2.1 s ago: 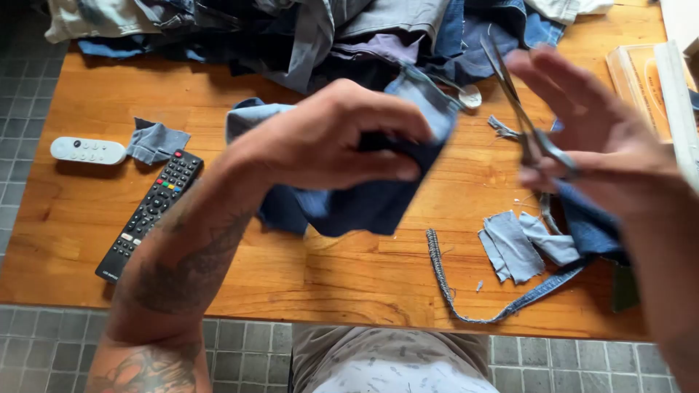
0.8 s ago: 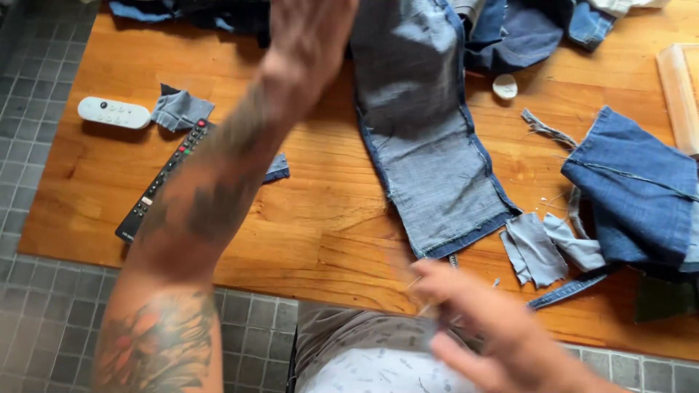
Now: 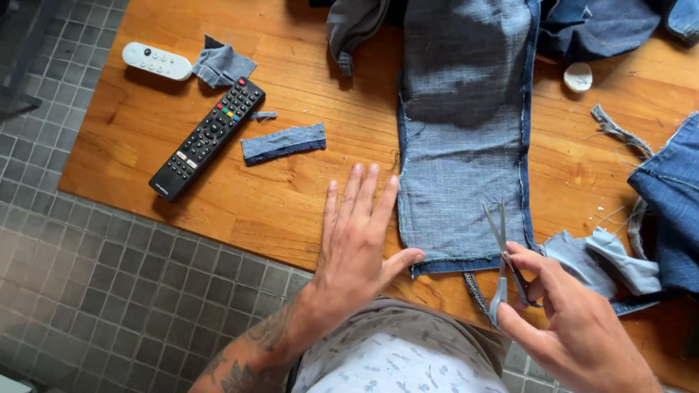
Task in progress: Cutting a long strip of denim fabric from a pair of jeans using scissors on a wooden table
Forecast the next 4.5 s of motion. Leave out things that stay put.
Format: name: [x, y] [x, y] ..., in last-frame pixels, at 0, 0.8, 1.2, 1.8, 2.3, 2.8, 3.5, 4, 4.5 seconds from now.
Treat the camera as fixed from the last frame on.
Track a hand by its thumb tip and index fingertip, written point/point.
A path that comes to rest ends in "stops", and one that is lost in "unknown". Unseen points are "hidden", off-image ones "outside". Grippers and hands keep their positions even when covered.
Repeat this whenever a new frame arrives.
grey-handled scissors: [505, 257] [461, 331] [522, 307] [490, 158] [499, 157] [529, 104] [518, 40] [504, 97] [493, 110]
long denim strip: [464, 136] [463, 158] [468, 162] [456, 164] [447, 168] [452, 167] [446, 155] [429, 162] [431, 167]
left hand: [424, 253]/[395, 181] [411, 265]/[409, 258] [422, 235]/[427, 210] [410, 267]/[391, 180] [402, 293]/[366, 235] [424, 196]/[383, 119] [393, 331]/[423, 203] [423, 227]/[410, 155] [430, 268]/[409, 178]
right hand: [504, 315]/[511, 261] [468, 391]/[454, 340] [509, 351]/[506, 297] [497, 219]/[484, 179] [494, 179]/[485, 166] [522, 126]/[508, 116] [492, 95]/[485, 56] [476, 146]/[482, 106] [466, 168]/[471, 114]

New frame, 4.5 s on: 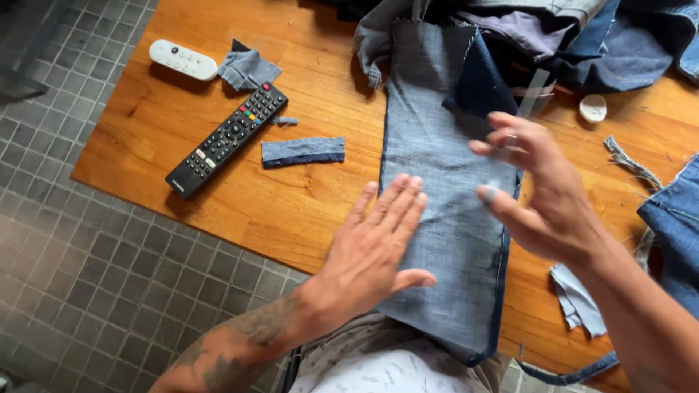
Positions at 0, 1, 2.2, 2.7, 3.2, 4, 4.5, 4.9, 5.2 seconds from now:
grey-handled scissors: [513, 136] [662, 113] hidden hidden hidden [508, 293] [544, 204] [539, 212] [510, 326]
long denim strip: [446, 186] [491, 208] [499, 234] [514, 176] [476, 189] [518, 207] [510, 204] [510, 215] [510, 223]
left hand: [438, 285]/[423, 194] [400, 256]/[370, 228] [306, 204]/[307, 195] [337, 221]/[341, 223] [396, 310]/[404, 291] [397, 360]/[372, 351] [451, 270]/[449, 209] [436, 279]/[437, 227] [417, 362]/[389, 339]
right hand: [484, 191]/[490, 138] [644, 150]/[637, 121] unknown

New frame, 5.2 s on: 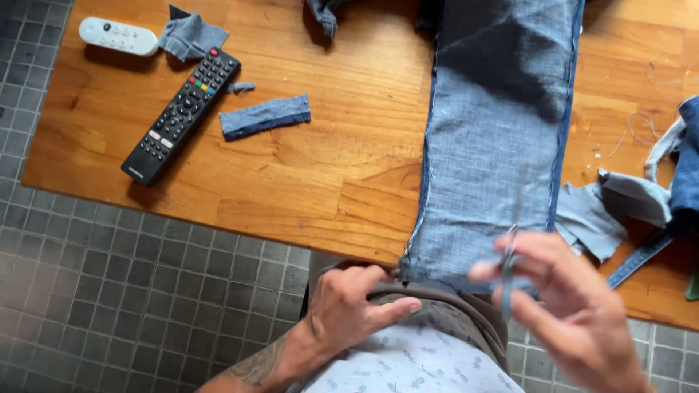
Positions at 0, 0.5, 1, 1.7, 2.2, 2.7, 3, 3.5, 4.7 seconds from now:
grey-handled scissors: [510, 251] [453, 375] [445, 377] [430, 382] [428, 374] [424, 377] [425, 377] [422, 385] outside
long denim strip: [497, 142] [488, 188] [487, 225] [482, 228] [483, 224] [479, 223] [476, 223] [468, 236] [463, 234]
left hand: [419, 307]/[388, 290] [413, 316]/[406, 319] [424, 337]/[427, 311] [420, 354]/[409, 331] [415, 339]/[418, 330] [415, 341]/[399, 334] [412, 342]/[419, 334] [411, 359]/[400, 361] [413, 373]/[380, 366]
right hand: [507, 296]/[506, 247] outside unknown

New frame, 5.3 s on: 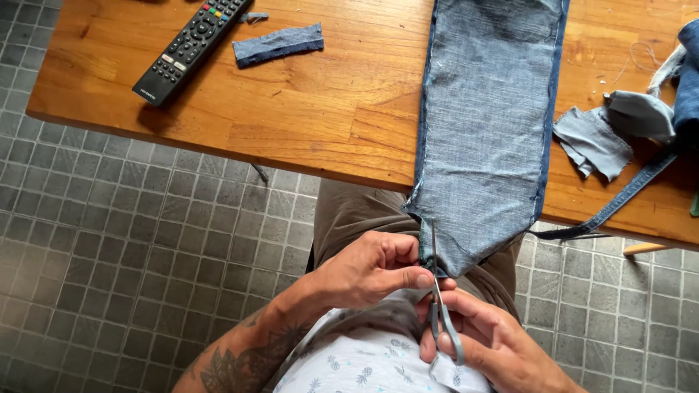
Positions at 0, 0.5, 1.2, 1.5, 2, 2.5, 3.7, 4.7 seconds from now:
grey-handled scissors: [437, 293] [438, 277] [433, 284] [435, 280] [551, 314] [519, 14] [518, 167] outside
long denim strip: [487, 126] [486, 123] [488, 129] [490, 126] [473, 108] [470, 79] [493, 24] [482, 18]
left hand: [431, 276]/[397, 272] [429, 279]/[413, 281] [425, 285]/[444, 283] [425, 287]/[426, 294] [384, 278]/[374, 273] [366, 253]/[348, 250] outside [393, 166]/[375, 143]
right hand: [440, 337]/[416, 313] [454, 328]/[415, 308] [436, 329]/[414, 316] [442, 327]/[414, 314] [564, 320]/[522, 288] [494, 56]/[533, 13] [510, 177]/[529, 173] outside

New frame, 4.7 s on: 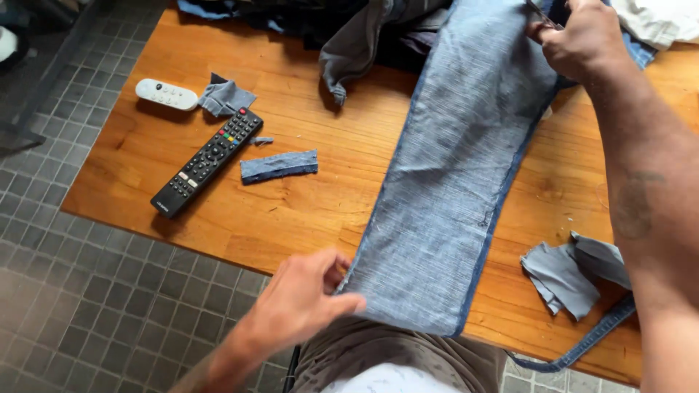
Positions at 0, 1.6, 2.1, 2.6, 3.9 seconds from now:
grey-handled scissors: [541, 16] [565, 240] [534, 210] [497, 173] [354, 188]
long denim strip: [453, 164] [447, 227] [433, 213] [398, 215] [391, 215]
left hand: [362, 302]/[350, 272] [401, 267]/[404, 191] [316, 205]/[279, 146] [310, 191]/[275, 151] [333, 192]/[327, 168]
right hand: [526, 26]/[554, 16] [566, 242]/[566, 209] unknown

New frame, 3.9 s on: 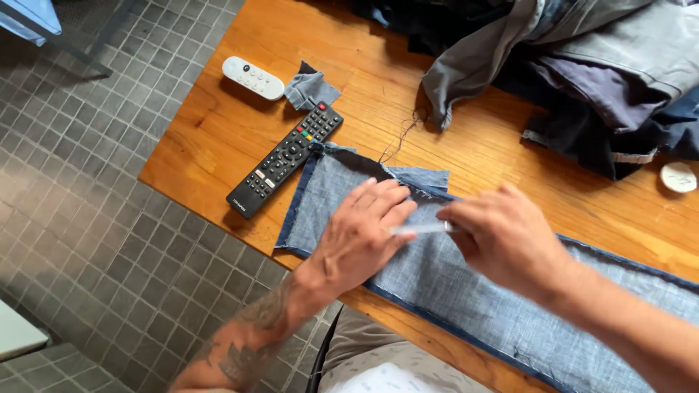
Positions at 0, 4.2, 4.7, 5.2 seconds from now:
grey-handled scissors: [437, 228] hidden [475, 382] [461, 379]
long denim strip: [481, 278] [558, 213] [555, 233] [559, 236]
left hand: [418, 233]/[415, 203] [454, 291]/[460, 288] [450, 293]/[445, 298] [456, 304]/[450, 303]

